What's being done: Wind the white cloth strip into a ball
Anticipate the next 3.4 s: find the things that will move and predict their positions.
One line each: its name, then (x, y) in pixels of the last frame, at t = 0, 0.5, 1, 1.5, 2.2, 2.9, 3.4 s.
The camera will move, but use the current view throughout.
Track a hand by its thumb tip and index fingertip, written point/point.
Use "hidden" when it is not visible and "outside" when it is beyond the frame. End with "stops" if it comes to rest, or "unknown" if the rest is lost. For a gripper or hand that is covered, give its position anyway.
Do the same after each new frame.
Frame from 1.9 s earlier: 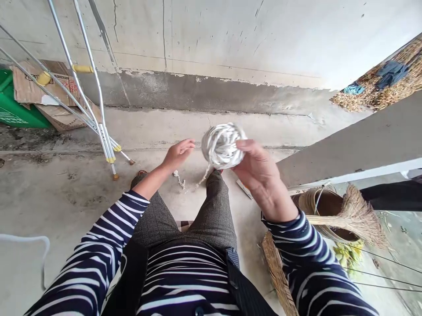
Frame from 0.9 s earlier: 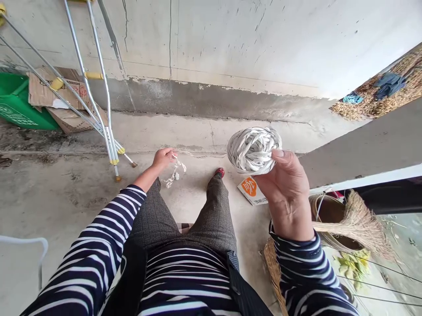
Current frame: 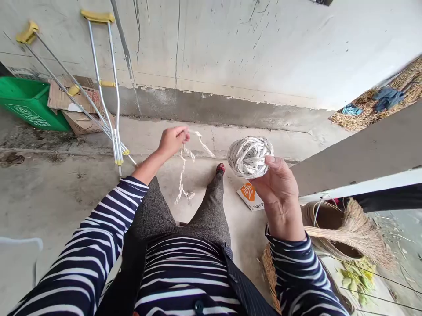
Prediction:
ball of white cloth strip: (251, 157) (222, 154) (203, 169) (203, 178) (220, 166) (196, 187) (200, 186)
left hand: (185, 135)/(189, 137) (186, 166)/(189, 161) unknown
right hand: (261, 155)/(256, 139) (228, 152)/(225, 147) (205, 168)/(203, 163) (203, 179)/(202, 171) (217, 167)/(221, 161) (197, 192)/(195, 179) (202, 185)/(198, 177)

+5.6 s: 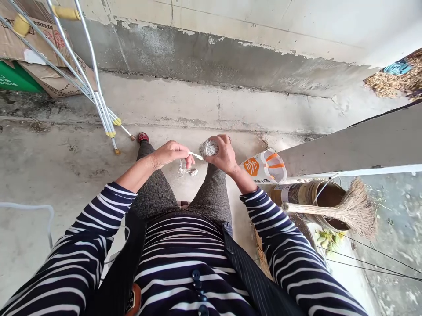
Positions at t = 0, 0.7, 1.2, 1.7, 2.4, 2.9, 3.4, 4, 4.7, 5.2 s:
ball of white cloth strip: (210, 149) (198, 170) (204, 133) (231, 123) (278, 112) (218, 123) (242, 125) (240, 141) (213, 154) (217, 141)
left hand: (191, 156)/(188, 167) (196, 154)/(191, 161) (194, 162)/(192, 172) (182, 155)/(184, 154) (170, 154)/(169, 149) (205, 132)/(208, 132) (178, 155)/(180, 162) (175, 133)/(181, 126) (211, 156)/(209, 151) (192, 146)/(193, 151)
right hand: (205, 159)/(206, 142) (207, 175)/(199, 150) (202, 142)/(208, 115) (237, 130)/(242, 104) (286, 125)/(299, 79) (225, 123)/(218, 111) (262, 123)/(255, 118) (258, 146)/(244, 128) (217, 160)/(224, 143) (224, 148)/(223, 126)

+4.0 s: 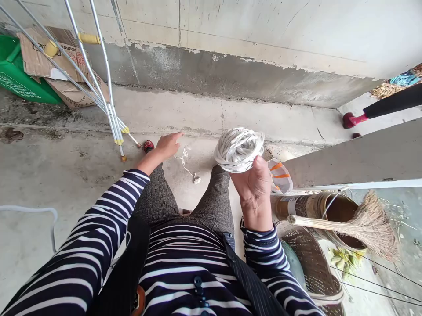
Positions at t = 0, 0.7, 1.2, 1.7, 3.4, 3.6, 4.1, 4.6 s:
ball of white cloth strip: (239, 150) (214, 161) (217, 149) (226, 117) (200, 143) (206, 140) (217, 132) (202, 144)
left hand: (180, 141)/(185, 134) (213, 164)/(211, 159) (195, 154)/(196, 159) (195, 129)/(193, 133) (202, 154)/(203, 155) (192, 164)/(192, 168) (191, 175)/(189, 179) unknown
right hand: (256, 155)/(244, 138) (217, 167)/(225, 151) (224, 156)/(223, 135) (232, 137)/(241, 95) (201, 147)/(207, 130) (206, 146)/(212, 129) (215, 135)/(229, 124) (211, 147)/(208, 131)

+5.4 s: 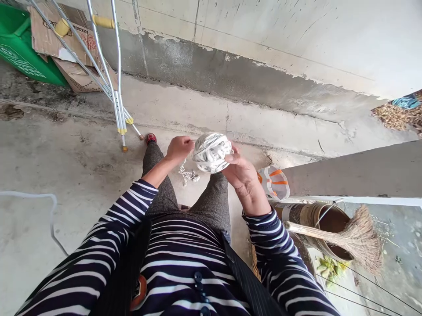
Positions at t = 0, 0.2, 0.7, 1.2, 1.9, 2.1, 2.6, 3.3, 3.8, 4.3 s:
ball of white cloth strip: (212, 153) (220, 144) (246, 123) (208, 162) (217, 165) (244, 158) (286, 172) (224, 162) (227, 162) (247, 166)
left hand: (193, 145)/(190, 152) (195, 149)/(192, 155) (189, 169)/(187, 168) (197, 154)/(194, 163) (201, 159)/(199, 165) (193, 161)/(192, 166) (181, 128)/(185, 131) (219, 167)/(220, 162) (195, 157)/(197, 162) (197, 150)/(199, 152)
right hand: (225, 151)/(215, 139) (229, 148)/(225, 134) (241, 129)/(257, 118) (208, 171)/(207, 153) (226, 174)/(222, 151) (254, 169)/(249, 145) (292, 186)/(286, 154) (234, 172)/(235, 149) (237, 172)/(237, 151) (258, 176)/(254, 152)

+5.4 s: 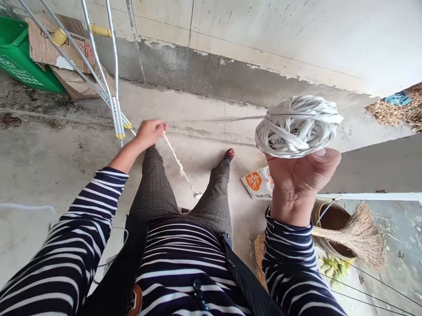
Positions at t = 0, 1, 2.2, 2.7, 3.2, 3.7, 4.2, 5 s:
ball of white cloth strip: (298, 127) (225, 143) (215, 145) (222, 140) (205, 162) (196, 173) (199, 172) (224, 171)
left hand: (163, 125)/(166, 129) (218, 153)/(215, 158) unknown
right hand: (302, 142)/(315, 103) (237, 149)/(234, 130) (219, 155)/(227, 132) (214, 148)/(225, 133) (203, 170)/(207, 155) (204, 179)/(200, 161) (208, 178)/(204, 154) (230, 177)/(224, 152)

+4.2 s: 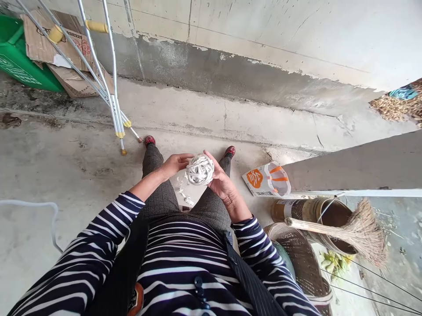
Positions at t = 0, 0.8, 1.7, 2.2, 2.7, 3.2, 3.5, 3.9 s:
ball of white cloth strip: (200, 170) (225, 169) (237, 174) (216, 182) (237, 152) (229, 145) (224, 144) (237, 132)
right hand: (208, 177)/(204, 152) (230, 175)/(224, 150) (244, 177)/(237, 152) (229, 187)/(216, 163) (238, 155)/(243, 147) (238, 151)/(234, 136) (232, 149)/(231, 137) (243, 141)/(245, 127)

